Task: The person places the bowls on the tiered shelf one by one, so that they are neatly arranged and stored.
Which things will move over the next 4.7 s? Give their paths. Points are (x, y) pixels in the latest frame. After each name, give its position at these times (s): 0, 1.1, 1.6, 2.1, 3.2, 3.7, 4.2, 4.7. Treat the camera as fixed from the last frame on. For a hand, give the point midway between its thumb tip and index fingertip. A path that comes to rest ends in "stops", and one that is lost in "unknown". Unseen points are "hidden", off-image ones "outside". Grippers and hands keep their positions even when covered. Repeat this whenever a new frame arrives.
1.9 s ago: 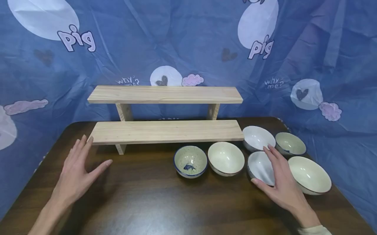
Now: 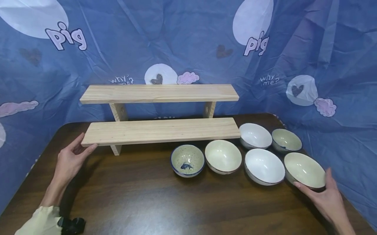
cream bowl with brown rim: (305, 171) (308, 171) (309, 165) (291, 152) (237, 129) (214, 117) (197, 106) (181, 97)
right hand: (307, 172) (308, 174) (309, 168) (292, 156) (240, 131) (219, 118) (202, 107) (187, 98)

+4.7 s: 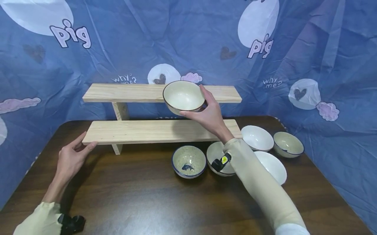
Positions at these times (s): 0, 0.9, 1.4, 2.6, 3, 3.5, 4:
cream bowl with brown rim: (184, 97) (168, 86) (163, 84) stops
right hand: (190, 99) (174, 86) (169, 83) (190, 97) (219, 114) (250, 134) (267, 151)

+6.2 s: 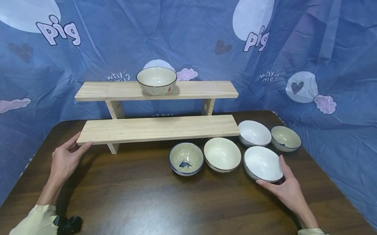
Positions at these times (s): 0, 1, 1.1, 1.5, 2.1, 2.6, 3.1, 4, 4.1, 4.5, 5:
white bowl with dark rim: (263, 164) (269, 158) (269, 156) (263, 148) (245, 131) (233, 115) (220, 100) (201, 84) (201, 83) (198, 80) (197, 81)
right hand: (264, 164) (270, 158) (270, 156) (265, 148) (248, 133) (235, 117) (223, 103) (206, 85) (204, 84) (202, 81) (202, 80)

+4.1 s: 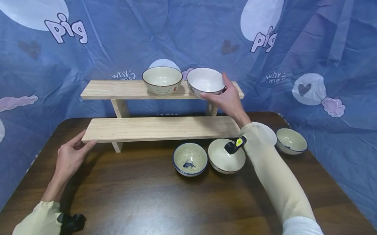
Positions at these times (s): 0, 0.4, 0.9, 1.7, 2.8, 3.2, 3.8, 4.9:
right hand: (210, 84) (207, 82) (208, 80) (223, 102) (238, 149) (235, 155) (232, 156) (230, 156)

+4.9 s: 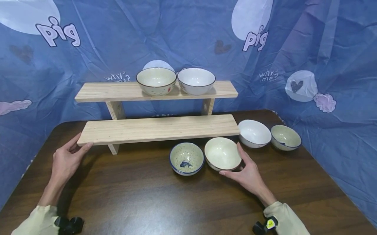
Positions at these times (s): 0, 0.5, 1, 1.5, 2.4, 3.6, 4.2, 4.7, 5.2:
cream bowl with brown rim: (223, 155) (225, 153) (230, 142) (239, 113) (238, 85) (233, 80) stops
right hand: (226, 154) (229, 153) (233, 143) (242, 116) (240, 88) (236, 81) (236, 80) (241, 87) (243, 103)

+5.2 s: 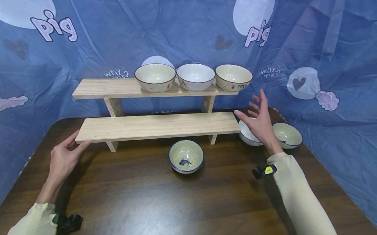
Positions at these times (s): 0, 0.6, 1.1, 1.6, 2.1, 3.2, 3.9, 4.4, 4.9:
blue-rimmed bowl with fish design: (186, 157) (186, 157) (186, 157) (186, 157) (186, 157) (186, 157) (187, 156) (186, 150) (177, 139)
right hand: (244, 100) (227, 131) (208, 151) (198, 154) (191, 154) (189, 155) (191, 154) (190, 149) (183, 137)

